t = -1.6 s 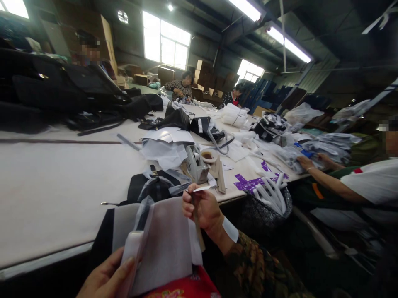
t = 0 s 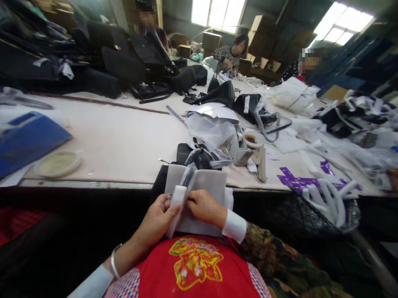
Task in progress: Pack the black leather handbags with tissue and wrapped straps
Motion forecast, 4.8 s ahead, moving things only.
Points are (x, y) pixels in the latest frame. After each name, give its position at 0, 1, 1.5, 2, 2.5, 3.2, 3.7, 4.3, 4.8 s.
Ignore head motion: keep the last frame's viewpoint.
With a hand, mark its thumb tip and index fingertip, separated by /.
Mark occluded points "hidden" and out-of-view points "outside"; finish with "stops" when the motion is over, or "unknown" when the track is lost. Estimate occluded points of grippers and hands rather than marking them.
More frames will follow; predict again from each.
plastic-wrapped strap with white foam sleeve: (178, 197) (181, 202) (178, 200) (176, 205) (174, 206) (177, 207) (182, 210) (186, 201) (188, 200)
small white paper strip: (177, 197) (169, 202) (167, 201) (170, 203) (172, 204) (177, 208) (181, 211) (187, 198) (189, 198)
left hand: (180, 204)/(177, 198) (179, 210)/(182, 206) (178, 207)/(181, 207) (182, 210)/(180, 217) (182, 213)/(182, 221) (182, 211)/(183, 220) (185, 212)/(187, 219) (188, 211)/(186, 210) unknown
right hand: (187, 203)/(184, 209) (184, 206)/(185, 213) (194, 214)/(189, 215) (176, 214)/(177, 216) (172, 210)/(172, 212) (174, 209)/(176, 208) (185, 216)/(180, 212) (239, 159)/(237, 153) unknown

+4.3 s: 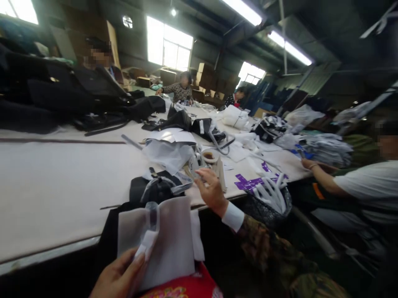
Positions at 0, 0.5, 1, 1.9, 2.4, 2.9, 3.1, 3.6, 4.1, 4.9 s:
plastic-wrapped strap with white foam sleeve: (147, 243) (150, 241) (152, 240) (147, 246) (137, 249) (141, 246) (142, 242) (145, 240) stops

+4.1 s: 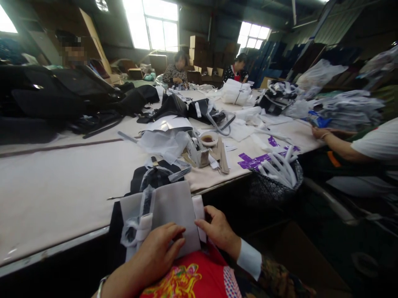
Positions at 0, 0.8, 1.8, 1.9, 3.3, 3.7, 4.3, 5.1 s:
black strap in clear plastic wrap: (178, 175) (175, 171) (216, 164) (196, 152) (173, 213) (179, 210) (209, 173) (170, 180)
left hand: (183, 241)/(188, 236) (168, 222)/(172, 216) (162, 159)/(175, 147) (149, 130)/(160, 118) (161, 174)/(172, 164) unknown
right hand: (198, 219)/(199, 215) (178, 160)/(179, 165) unknown

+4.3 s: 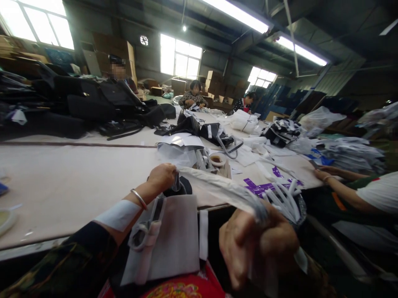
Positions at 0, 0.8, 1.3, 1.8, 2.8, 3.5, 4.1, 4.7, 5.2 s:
black strap in clear plastic wrap: (224, 189) (192, 189) (188, 183) (189, 183) (205, 188) (171, 179) (187, 186) (191, 193) (190, 197)
left hand: (176, 171)/(175, 175) (199, 199)/(199, 212) (195, 190)/(197, 202) (196, 187)/(196, 200) (197, 136)/(202, 143) (182, 202)/(184, 204) (184, 215)/(187, 211) (190, 218)/(183, 225) unknown
right hand: (262, 244)/(226, 236) (192, 152)/(184, 151) (178, 177)/(174, 173) (183, 167)/(171, 174) (221, 268)/(215, 279) (197, 214)/(187, 229) (190, 221)/(188, 211) (193, 222)/(189, 223) unknown

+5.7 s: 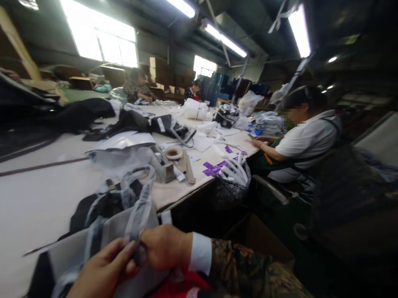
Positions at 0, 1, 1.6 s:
black strap in clear plastic wrap: (140, 211) (138, 216) (134, 217)
right hand: (143, 254)/(142, 246) (141, 242)/(145, 253) (129, 248)/(139, 253)

